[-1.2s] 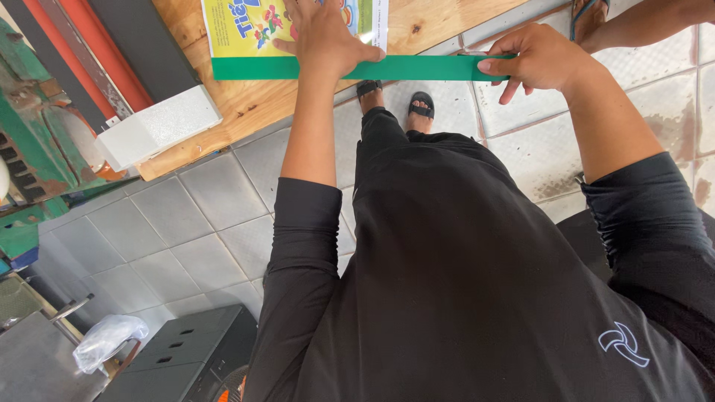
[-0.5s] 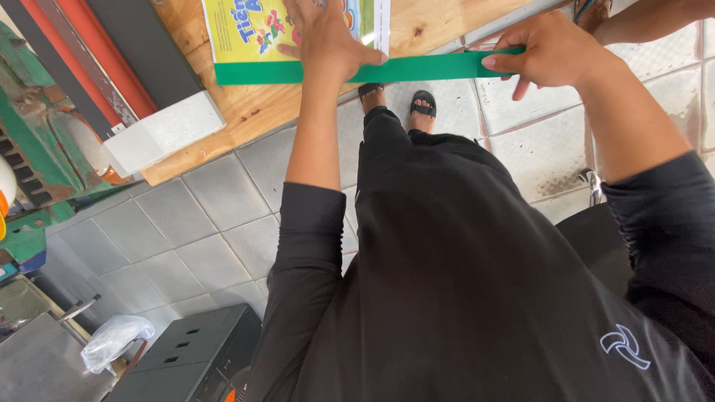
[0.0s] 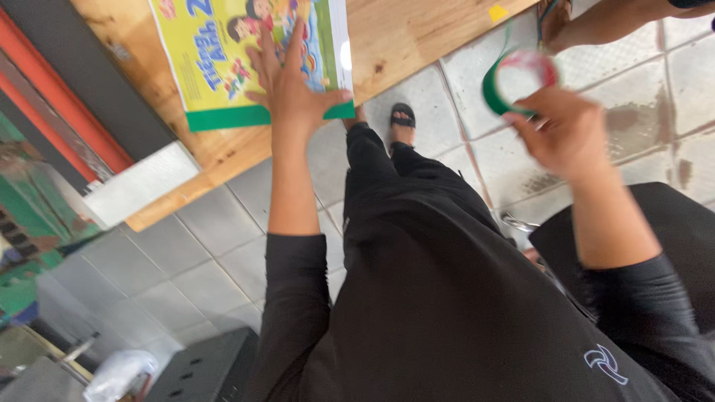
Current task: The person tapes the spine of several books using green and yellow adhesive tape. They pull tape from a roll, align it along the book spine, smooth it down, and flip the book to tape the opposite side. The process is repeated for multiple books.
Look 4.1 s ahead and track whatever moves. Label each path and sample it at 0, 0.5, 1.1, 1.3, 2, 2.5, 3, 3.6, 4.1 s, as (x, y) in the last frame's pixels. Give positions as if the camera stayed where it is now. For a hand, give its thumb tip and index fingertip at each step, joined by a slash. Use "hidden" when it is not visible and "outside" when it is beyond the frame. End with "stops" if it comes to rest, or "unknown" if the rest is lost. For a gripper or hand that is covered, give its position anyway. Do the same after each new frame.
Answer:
book with yellow-green front and white back cover: (259, 50) (255, 48) (253, 80) (256, 88) (270, 76) (281, 81) (284, 87) (288, 85) (291, 80)
green tape roll: (520, 84) outside outside stops
left hand: (349, 102)/(303, 26) (338, 119)/(343, 102) (138, 167)/(75, 167) (196, 165)/(160, 173) (301, 149)/(279, 133) (299, 146)/(295, 142) (291, 134)/(287, 133) (289, 122)/(284, 123) (294, 114)/(252, 72)
right hand: (514, 120)/(526, 114) outside (405, 142)/(393, 93) (374, 119)/(360, 91) (376, 107)/(353, 75) (382, 97)/(375, 90) (378, 82)/(373, 76) (376, 70)/(371, 65) (320, 154)/(298, 104)

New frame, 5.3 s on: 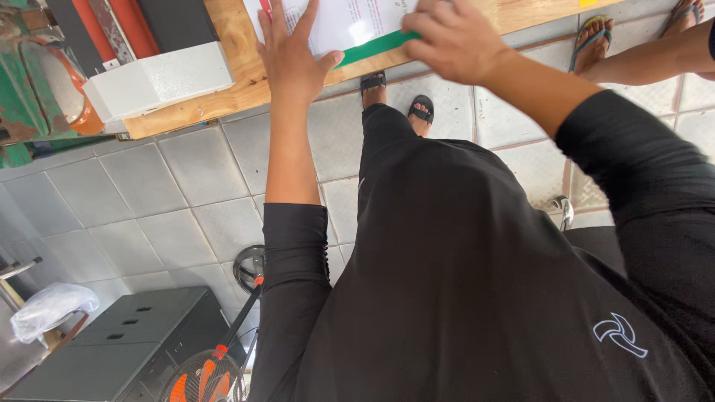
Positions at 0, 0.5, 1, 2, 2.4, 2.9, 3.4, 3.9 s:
book with yellow-green front and white back cover: (347, 22) (356, 20) (383, 22) (373, 26) (370, 14) stops
left hand: (339, 59)/outside (350, 52)/outside (311, 80)/(306, 74) (290, 63)/(283, 34) (384, 91)/(373, 23) (344, 116)/(337, 49) (361, 108)/(328, 44) (380, 49)/(385, 30)
right hand: (420, 52)/(419, 48) (436, 31)/(431, 27) (348, 58)/(347, 47) (350, 32)/(356, 21) (442, 70)/outside stops

